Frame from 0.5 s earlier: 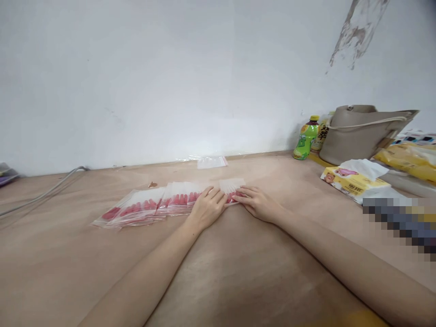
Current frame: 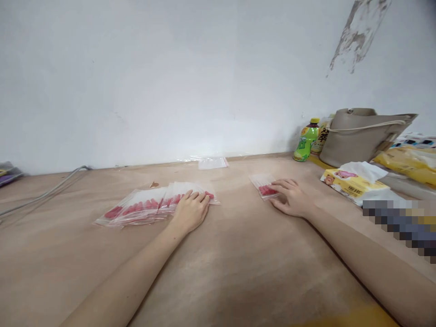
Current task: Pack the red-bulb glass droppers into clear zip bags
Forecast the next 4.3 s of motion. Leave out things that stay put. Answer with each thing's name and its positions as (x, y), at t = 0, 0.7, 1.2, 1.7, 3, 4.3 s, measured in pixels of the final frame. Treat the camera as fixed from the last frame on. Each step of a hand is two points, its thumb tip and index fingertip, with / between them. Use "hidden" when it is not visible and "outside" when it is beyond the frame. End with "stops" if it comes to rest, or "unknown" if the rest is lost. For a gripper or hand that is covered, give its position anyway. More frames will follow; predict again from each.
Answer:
clear zip bag of red-bulb droppers: (204, 193) (225, 194) (225, 192) (226, 192) (248, 182) (262, 185)
clear zip bag of red-bulb droppers: (177, 196) (177, 196) (177, 196) (177, 196) (187, 196) (224, 195)
left hand: (209, 203)/(211, 199) (220, 206)/(222, 207) (230, 203)/(233, 203) (236, 203)/(234, 208) (207, 208)/(199, 196) (226, 215)/(227, 197)
right hand: (274, 199)/(268, 188) (244, 202)/(244, 206) (242, 202)/(243, 206) (241, 202)/(244, 207) (265, 185)/(260, 184) (246, 208)/(230, 200)

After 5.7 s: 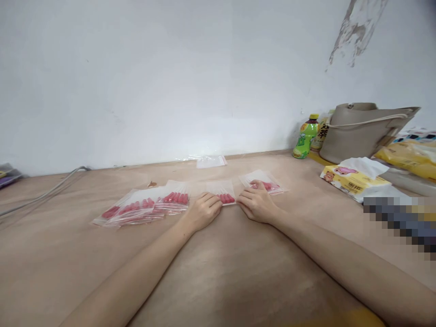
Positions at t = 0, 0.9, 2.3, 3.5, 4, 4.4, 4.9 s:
clear zip bag of red-bulb droppers: (221, 193) (250, 181) (264, 182) (264, 182) (264, 182) (264, 182) hidden
clear zip bag of red-bulb droppers: (176, 194) (176, 193) (216, 193) (219, 192) (222, 193) (221, 195) (248, 185)
left hand: (221, 204)/(222, 208) (201, 206)/(192, 196) (219, 212)/(210, 194) (230, 201)/(232, 204) (210, 205)/(211, 208) (209, 206)/(207, 211) (190, 209)/(183, 201)
right hand: (240, 200)/(240, 203) (265, 185)/(259, 184) (236, 206)/(227, 200) (235, 200)/(234, 202) (239, 200)/(237, 203) (236, 201)/(231, 201) (264, 190)/(258, 189)

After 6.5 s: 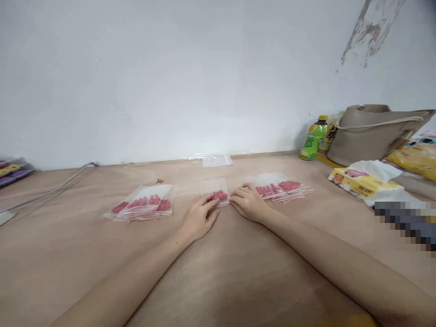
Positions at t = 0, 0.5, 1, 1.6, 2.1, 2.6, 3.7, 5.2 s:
clear zip bag of red-bulb droppers: (216, 193) (217, 191) (217, 195) (217, 195) (262, 183) stops
clear zip bag of red-bulb droppers: hidden hidden hidden (148, 198) (149, 197) (179, 198) (215, 195) (216, 195)
left hand: (217, 209)/(222, 201) (228, 201)/(230, 205) (210, 208)/(212, 212) (206, 208)/(207, 211) (180, 211)/(174, 191) (195, 202)/(195, 199) (214, 212)/(219, 202) (206, 210)/(208, 211)
right hand: (232, 199)/(231, 202) (231, 200)/(232, 202) (234, 199)/(234, 202) (233, 201)/(230, 205) (282, 190)/(275, 189) (241, 208)/(236, 208) (233, 201)/(232, 205) (233, 201)/(234, 205)

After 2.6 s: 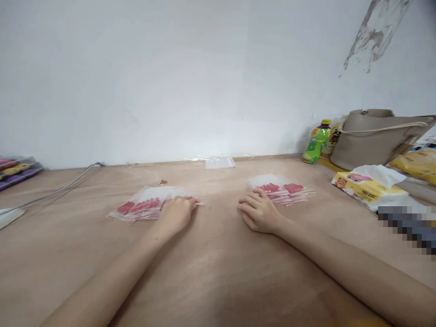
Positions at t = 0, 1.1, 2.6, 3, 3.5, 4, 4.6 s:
clear zip bag of red-bulb droppers: (183, 199) (219, 197) (220, 197) (220, 199) (253, 187) stops
clear zip bag of red-bulb droppers: hidden (170, 202) (170, 202) (170, 202) (169, 200) (192, 203) (221, 194)
left hand: (198, 203)/(198, 200) (217, 213)/(222, 204) (209, 211)/(211, 212) (209, 213)/(210, 211) (189, 207)/(177, 208) (211, 213)/(202, 206) (220, 212)/(220, 194)
right hand: (244, 210)/(239, 210) (236, 203)/(235, 206) (236, 203)/(237, 207) (234, 207)/(230, 207) (269, 192)/(264, 194) (268, 200)/(266, 196) (254, 208)/(248, 201)

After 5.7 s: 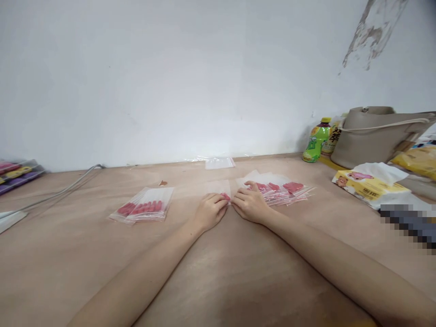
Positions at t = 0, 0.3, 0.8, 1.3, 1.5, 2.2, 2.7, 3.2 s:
clear zip bag of red-bulb droppers: (219, 193) (218, 193) (221, 195) (218, 197) (219, 198) (264, 186) (274, 184) (274, 182)
clear zip bag of red-bulb droppers: (151, 203) (151, 203) (151, 203) (151, 203) (151, 203) (165, 203) (202, 198) (197, 197)
left hand: (227, 205)/(231, 204) (229, 204)/(231, 207) (217, 207)/(219, 210) (207, 207)/(203, 214) (208, 212)/(206, 211) (199, 205)/(187, 203) (221, 212)/(214, 193) (192, 197)/(198, 190)
right hand: (234, 201)/(234, 203) (233, 202)/(234, 204) (237, 202)/(238, 205) (236, 202)/(237, 205) (233, 205)/(233, 206) (288, 192)/(283, 195) (291, 194)/(285, 189) (209, 211)/(204, 204)

